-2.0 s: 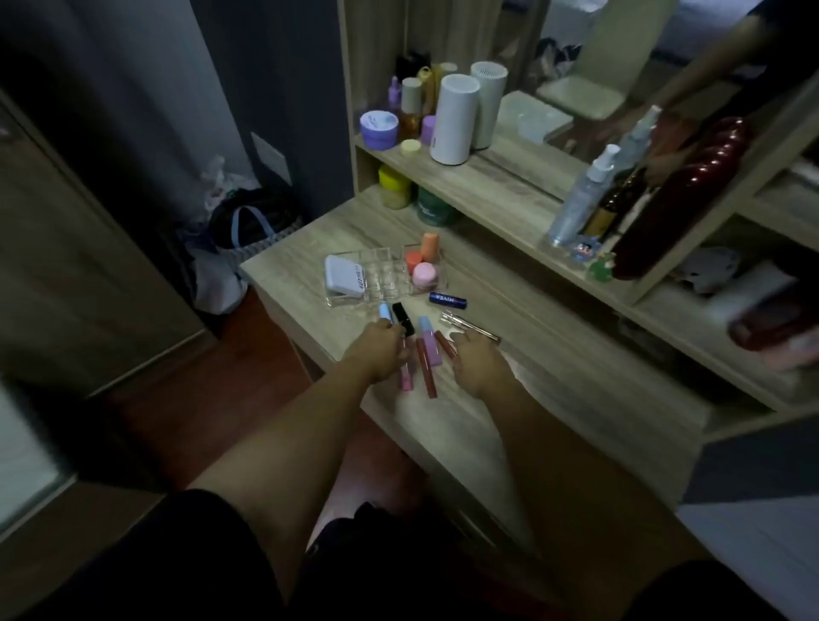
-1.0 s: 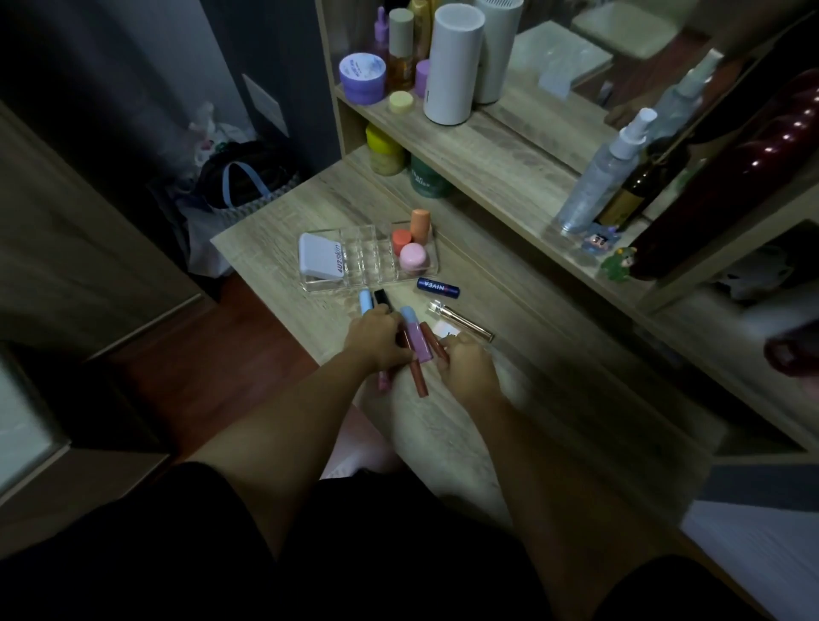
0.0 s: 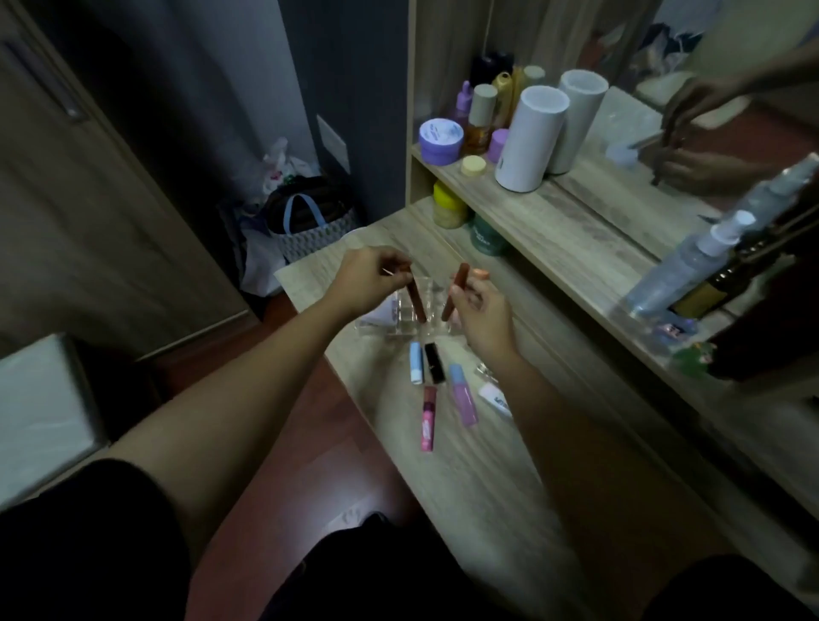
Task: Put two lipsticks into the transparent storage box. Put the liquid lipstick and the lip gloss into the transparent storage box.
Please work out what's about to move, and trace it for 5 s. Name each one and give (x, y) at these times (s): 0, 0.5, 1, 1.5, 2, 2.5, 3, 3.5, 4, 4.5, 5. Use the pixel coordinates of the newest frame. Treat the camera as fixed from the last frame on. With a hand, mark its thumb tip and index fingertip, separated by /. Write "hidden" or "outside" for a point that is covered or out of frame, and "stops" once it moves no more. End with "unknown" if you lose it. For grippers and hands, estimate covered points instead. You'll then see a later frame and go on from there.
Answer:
reddish-brown slim lipstick: (415, 296) (405, 267) (409, 269) stops
reddish-brown slim lipstick: (456, 291) (429, 272) (430, 275) (425, 275) stops
purple lip gloss with blue cap: (462, 394) (462, 394) (462, 394) (462, 394) (462, 394) (462, 394) (462, 394) (462, 394) (458, 372) (430, 330) (402, 285)
shiny metallic lip gloss tube: (486, 373) (486, 373) (486, 373) (486, 373) (486, 373) (486, 373) (498, 373) (497, 376) (507, 360) (478, 316) (456, 269)
left hand: (406, 276)/(407, 262) (403, 258)/(404, 249) (409, 269)/(410, 261) (408, 271)/(410, 255) (409, 265)/(408, 235) (429, 366)/(424, 353) (440, 411)/(421, 403) (448, 405)/(426, 390) (472, 395)/(457, 378) (431, 344)/(432, 332) (414, 296)/(410, 293)
right hand: (454, 290)/(452, 284) (430, 277)/(431, 263) (427, 285)/(427, 275) (423, 287)/(427, 270) (446, 280)/(451, 258) (501, 355)/(495, 344) (506, 383)/(504, 377) (504, 387)/(503, 380) (511, 376)/(512, 364) (474, 311)/(480, 290) (451, 279)/(454, 264)

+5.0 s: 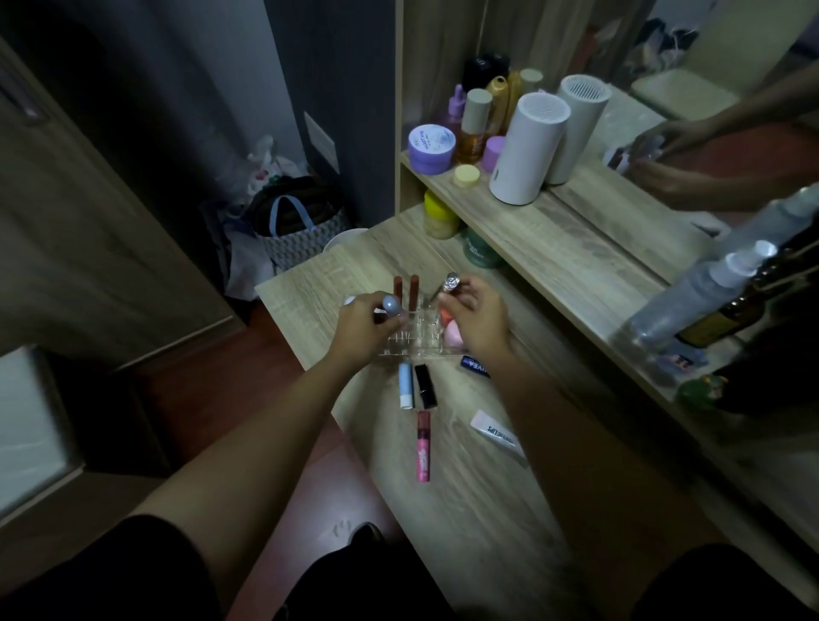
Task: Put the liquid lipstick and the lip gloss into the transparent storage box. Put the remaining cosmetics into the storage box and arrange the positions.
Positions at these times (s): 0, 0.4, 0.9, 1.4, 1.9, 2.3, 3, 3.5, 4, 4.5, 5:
shiny metallic lip gloss tube: (448, 288) (434, 299) (433, 291) stops
pink liquid lipstick: (424, 446) (424, 446) (424, 446) (424, 446) (436, 441) (419, 392) (416, 310) stops
white cosmetic squeeze tube: (495, 431) (495, 431) (495, 431) (495, 431) (489, 426) (470, 363) (440, 311) (434, 322) (431, 312) stops
light blue lip balm: (406, 385) (406, 385) (406, 385) (406, 385) (406, 385) (406, 385) (406, 385) (406, 385) (406, 385) (397, 369) (387, 350)
dark blue Nivea lip balm: (475, 366) (475, 366) (475, 366) (475, 366) (475, 366) (475, 366) (475, 366) (474, 369) (472, 372) (471, 376) (438, 343)
left hand: (403, 319)/(399, 316) (397, 325)/(390, 307) (395, 324)/(386, 310) (402, 363)/(388, 355) (442, 454)/(423, 435) (417, 374)/(413, 365) (421, 305)/(416, 294) (411, 315)/(404, 304) (410, 309)/(405, 295) (407, 405)/(397, 396) (398, 360)/(385, 349)
right hand: (442, 300)/(446, 284) (434, 309)/(435, 290) (432, 301)/(437, 281) (466, 333)/(466, 311) (494, 447)/(497, 419) (474, 361)/(474, 347) (451, 310)/(450, 298) (444, 315)/(442, 297) (449, 326)/(450, 308) (478, 386)/(478, 368) (432, 358)/(442, 339)

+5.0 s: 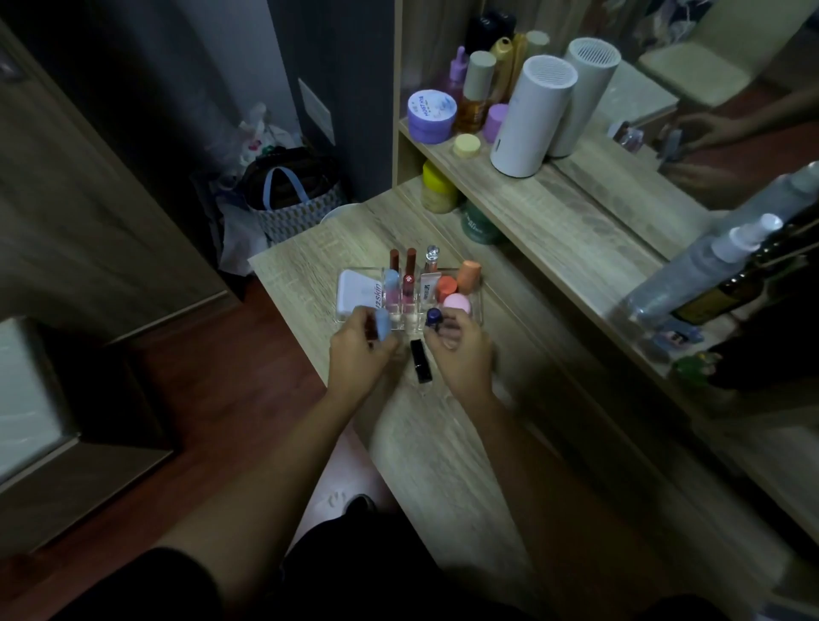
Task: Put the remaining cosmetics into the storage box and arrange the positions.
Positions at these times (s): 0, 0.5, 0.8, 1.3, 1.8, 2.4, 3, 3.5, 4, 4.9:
reddish-brown slim lipstick: (394, 260) (394, 260) (394, 260) (394, 260) (394, 260) (394, 260) (394, 260) (394, 260) (396, 258) (457, 286)
reddish-brown slim lipstick: (411, 261) (411, 261) (411, 261) (411, 261) (411, 261) (411, 261) (411, 261) (411, 261) (411, 262) (476, 296)
purple lip gloss with blue cap: (392, 287) (392, 287) (392, 287) (392, 287) (392, 287) (392, 287) (392, 287) (392, 287) (392, 283) (448, 309)
shiny metallic lip gloss tube: (431, 259) (431, 259) (431, 259) (431, 259) (431, 259) (431, 259) (431, 259) (431, 259) (432, 258) (500, 300)
pink liquid lipstick: (408, 288) (408, 288) (408, 288) (408, 288) (408, 288) (408, 288) (408, 288) (408, 288) (409, 284) (466, 319)
white cosmetic squeeze tube: (429, 288) (429, 288) (429, 288) (429, 288) (429, 288) (429, 288) (429, 288) (429, 288) (430, 284) (487, 326)
light blue lip balm: (383, 324) (391, 304) (389, 303) (390, 309) (389, 311) (389, 311) (389, 311) (389, 311) (391, 308) (439, 334)
dark blue Nivea lip balm: (434, 318) (412, 301) (411, 304) (410, 306) (409, 309) (409, 309) (409, 309) (409, 309) (412, 308) (460, 344)
black lipstick: (421, 361) (421, 361) (421, 361) (421, 361) (432, 323) (431, 304) (429, 305) (423, 313) (430, 308) (477, 350)
transparent cosmetics storage box: (409, 302) (409, 302) (409, 302) (409, 302) (409, 302) (409, 302) (409, 302) (409, 302) (411, 299) (462, 335)
left hand: (393, 334)/(380, 322) (395, 304)/(387, 299) (391, 308)/(387, 300) (388, 318)/(379, 306) (409, 388)/(412, 358) (416, 407)/(418, 368) (420, 400)/(420, 360) (363, 374)/(346, 358) (373, 333)/(346, 297) (424, 352)/(411, 316)
right hand: (427, 332)/(438, 313) (409, 315)/(416, 297) (413, 319)/(417, 301) (417, 326)/(424, 305) (427, 338)/(434, 318) (431, 317)/(433, 291) (434, 318)/(437, 297) (436, 342)/(458, 317) (442, 331)/(473, 287) (490, 384)/(525, 354)

